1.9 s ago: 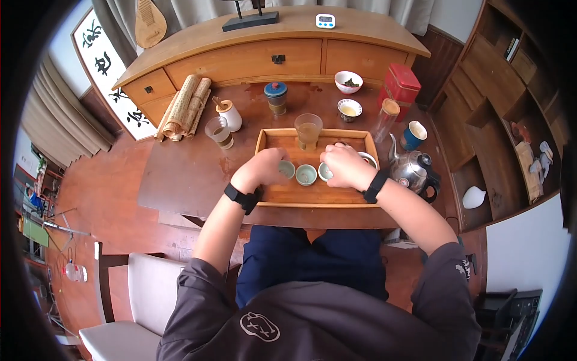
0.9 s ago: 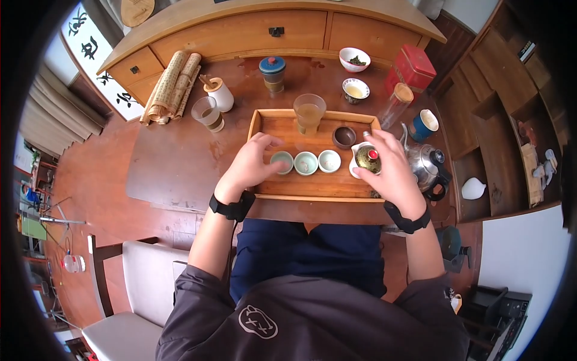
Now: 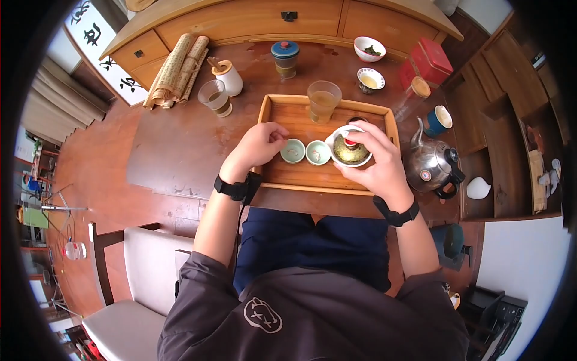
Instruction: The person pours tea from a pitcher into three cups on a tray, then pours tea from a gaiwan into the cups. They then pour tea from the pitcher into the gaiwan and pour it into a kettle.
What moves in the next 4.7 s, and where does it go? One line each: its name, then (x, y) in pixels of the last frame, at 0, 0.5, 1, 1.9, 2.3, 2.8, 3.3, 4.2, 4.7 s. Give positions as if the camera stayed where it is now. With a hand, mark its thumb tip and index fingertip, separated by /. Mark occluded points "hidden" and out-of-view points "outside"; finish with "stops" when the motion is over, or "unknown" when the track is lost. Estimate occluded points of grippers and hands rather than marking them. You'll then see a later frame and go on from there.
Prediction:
small celadon teacup: (292, 151) (292, 151) (292, 151) (292, 151) (292, 151) (292, 151) (292, 151) (295, 151) (241, 133)
small celadon teacup: (317, 153) (317, 153) (317, 153) (317, 153) (317, 153) (317, 153) (317, 153) (315, 153) (352, 93)
white gaiwan with red-knobbed glass lid: (350, 147) (319, 139) (314, 140) (336, 142) (354, 141) (367, 147) (384, 154) stops
left hand: (283, 142)/(283, 135) (281, 146)/(283, 141) (280, 145)/(284, 141) (281, 145)/(283, 141) (281, 145)/(284, 142) (281, 144)/(283, 141) (281, 145)/(283, 142) (295, 165)/(296, 143) (248, 148)/(243, 123)
right hand: (342, 162)/(350, 138) (319, 158)/(315, 133) (317, 157)/(311, 135) (337, 159)/(331, 135) (352, 157)/(351, 133) (362, 162)/(363, 137) (374, 164)/(387, 131) (318, 163)/(316, 144) (352, 104)/(353, 84)

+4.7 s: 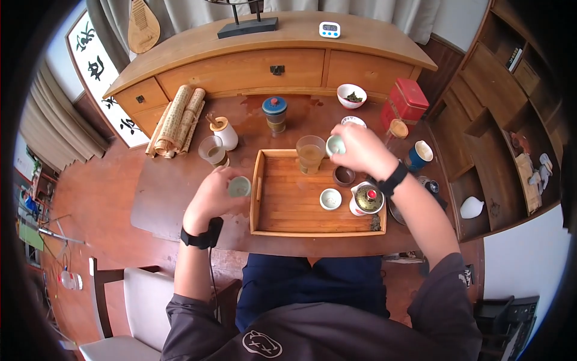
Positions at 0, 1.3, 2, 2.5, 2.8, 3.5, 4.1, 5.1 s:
small celadon teacup: (239, 188) (233, 200) (233, 200) (233, 200) (233, 200) (233, 200) (233, 200) (237, 171)
small celadon teacup: (335, 145) (321, 134) (321, 134) (321, 134) (321, 134) (321, 134) (321, 134) (328, 128)
small celadon teacup: (330, 199) (330, 199) (327, 190) (310, 139) (319, 143) (311, 209) stops
left hand: (246, 201)/(241, 178) (294, 213)/(290, 187) (332, 206)/(328, 182) (307, 148)/(313, 125) (314, 155)/(323, 132) (303, 222)/(315, 200) (238, 206)/(234, 181) (245, 186)/(239, 163)
right hand: (335, 156)/(336, 137) (345, 175)/(348, 156) (360, 215)/(368, 194) (361, 213)/(363, 190) (361, 213)/(364, 190) (361, 214)/(364, 189) (357, 195)/(363, 168) (328, 138)/(326, 123)

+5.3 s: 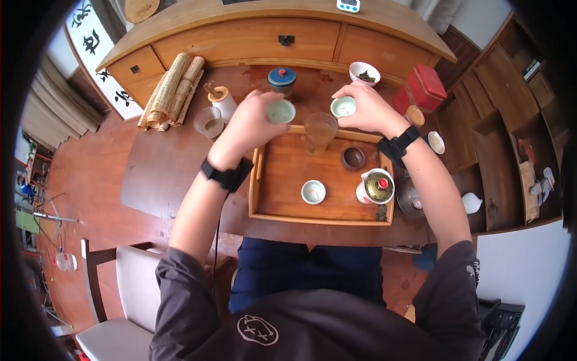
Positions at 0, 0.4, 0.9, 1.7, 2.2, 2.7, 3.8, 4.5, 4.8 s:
small celadon teacup: (279, 112) (317, 113) (292, 176) (299, 187) (294, 184) stops
small celadon teacup: (343, 107) (328, 114) (338, 179) (335, 189) (340, 189) stops
white gaiwan with red-knobbed glass lid: (377, 187) (377, 187) (377, 187) (377, 187) (377, 187) (377, 189) (328, 175) (315, 179) (314, 179)
left hand: (283, 128)/(278, 98) (311, 125)/(316, 99) (289, 189)/(292, 165) (307, 204)/(311, 177) (301, 204)/(305, 171) (286, 168)/(279, 162) (281, 175)/(278, 170) (281, 178)/(281, 175) (281, 177)/(281, 175)
right hand: (343, 120)/(339, 99) (335, 125)/(325, 95) (337, 192)/(332, 160) (338, 195)/(334, 183) (343, 201)/(338, 171) (364, 202)/(382, 169) (320, 192)/(328, 164) (313, 195)/(311, 170) (313, 195)/(308, 171)

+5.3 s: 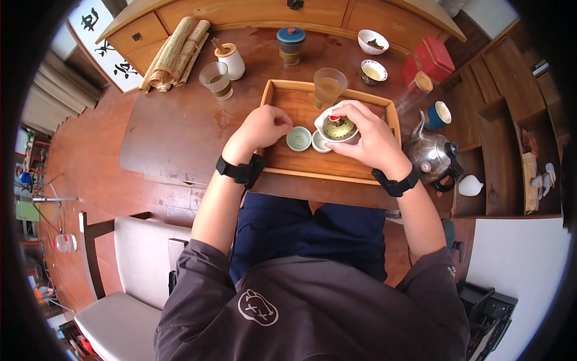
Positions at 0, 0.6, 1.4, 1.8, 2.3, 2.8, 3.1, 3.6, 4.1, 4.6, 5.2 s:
small celadon teacup: (298, 138) (298, 138) (298, 138) (298, 138) (298, 138) (298, 138) (298, 138) (300, 135) (240, 121) (240, 131) (242, 132)
small celadon teacup: (320, 142) (320, 142) (320, 142) (320, 142) (320, 142) (320, 142) (320, 142) (322, 135) (358, 76) (338, 77) (348, 77)
white gaiwan with red-knobbed glass lid: (338, 126) (349, 132) (368, 132) (371, 136) (382, 137) (384, 144) stops
left hand: (288, 129)/(287, 127) (318, 155)/(318, 129) (318, 155)/(321, 131) (318, 156)/(321, 130) (307, 155)/(311, 124) (301, 158)/(299, 126) (300, 157)/(301, 126) (301, 148)/(301, 125) (244, 136)/(242, 113) (241, 146)/(239, 122) (290, 142)/(287, 114)
right hand: (332, 144)/(335, 117) (343, 149)/(342, 123) (362, 149)/(363, 122) (365, 151)/(366, 126) (374, 148)/(384, 119) (377, 155)/(384, 123) (334, 156)/(332, 125) (323, 145)/(323, 129) (358, 81)/(356, 68) (341, 78)/(338, 72) (372, 114)/(374, 101)

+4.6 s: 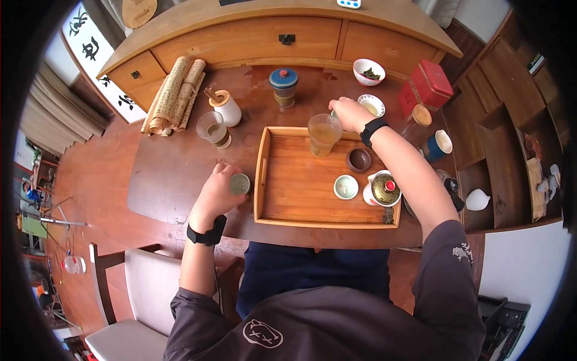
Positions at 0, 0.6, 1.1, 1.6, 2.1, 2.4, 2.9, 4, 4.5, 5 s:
small celadon teacup: (239, 184) (240, 190) (241, 197) (241, 197) (241, 197) (241, 197) (241, 197) (238, 184) (252, 140) (322, 114)
small celadon teacup: (345, 187) (345, 187) (348, 186) (319, 152) (326, 125) (326, 146) (317, 190) stops
small celadon teacup: (334, 116) (344, 119) (344, 119) (344, 119) (344, 119) (344, 119) (344, 119) (338, 116) (351, 105) (340, 117)
left hand: (242, 197)/(238, 173) (286, 198)/(283, 169) (346, 205)/(348, 175) (326, 173)/(318, 143) (323, 124)/(337, 102) (325, 162)/(328, 130) (310, 205)/(320, 179) (241, 201)/(238, 173) (258, 156)/(251, 131) (315, 131)/(328, 105)
right hand: (338, 117)/(335, 111) (369, 161)/(371, 145) (374, 208)/(384, 171) (376, 206)/(383, 173) (376, 208)/(383, 171) (376, 208)/(383, 172) (376, 208)/(384, 171) (345, 124)/(335, 108) (348, 117)/(349, 97) (344, 130)/(333, 98)

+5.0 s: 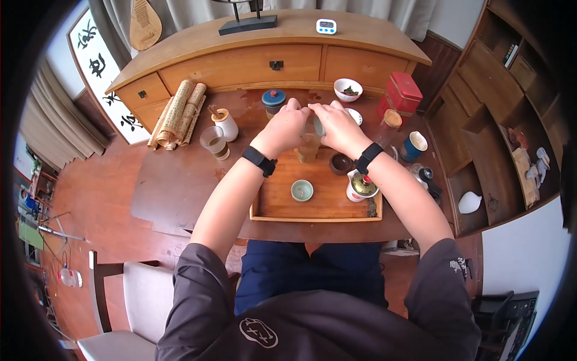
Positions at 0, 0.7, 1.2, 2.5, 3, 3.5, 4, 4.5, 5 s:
small celadon teacup: (304, 122) (279, 192) (284, 189) stops
small celadon teacup: (319, 125) (322, 191) (322, 189) (316, 190) stops
white gaiwan with red-knobbed glass lid: (362, 184) (362, 184) (362, 184) (332, 180) (303, 177) (299, 177) (318, 175) (323, 174) (339, 177)
left hand: (300, 138)/(309, 115) (277, 202)/(278, 183) (284, 200)/(285, 178) (282, 203)/(282, 181) stops
right hand: (324, 136)/(313, 109) (326, 196)/(322, 183) (328, 193)/(315, 177) (326, 196)/(333, 173) (303, 191)/(301, 170) (302, 192)/(296, 171) (317, 189)/(314, 168) (322, 190)/(319, 169) (341, 192)/(336, 170)

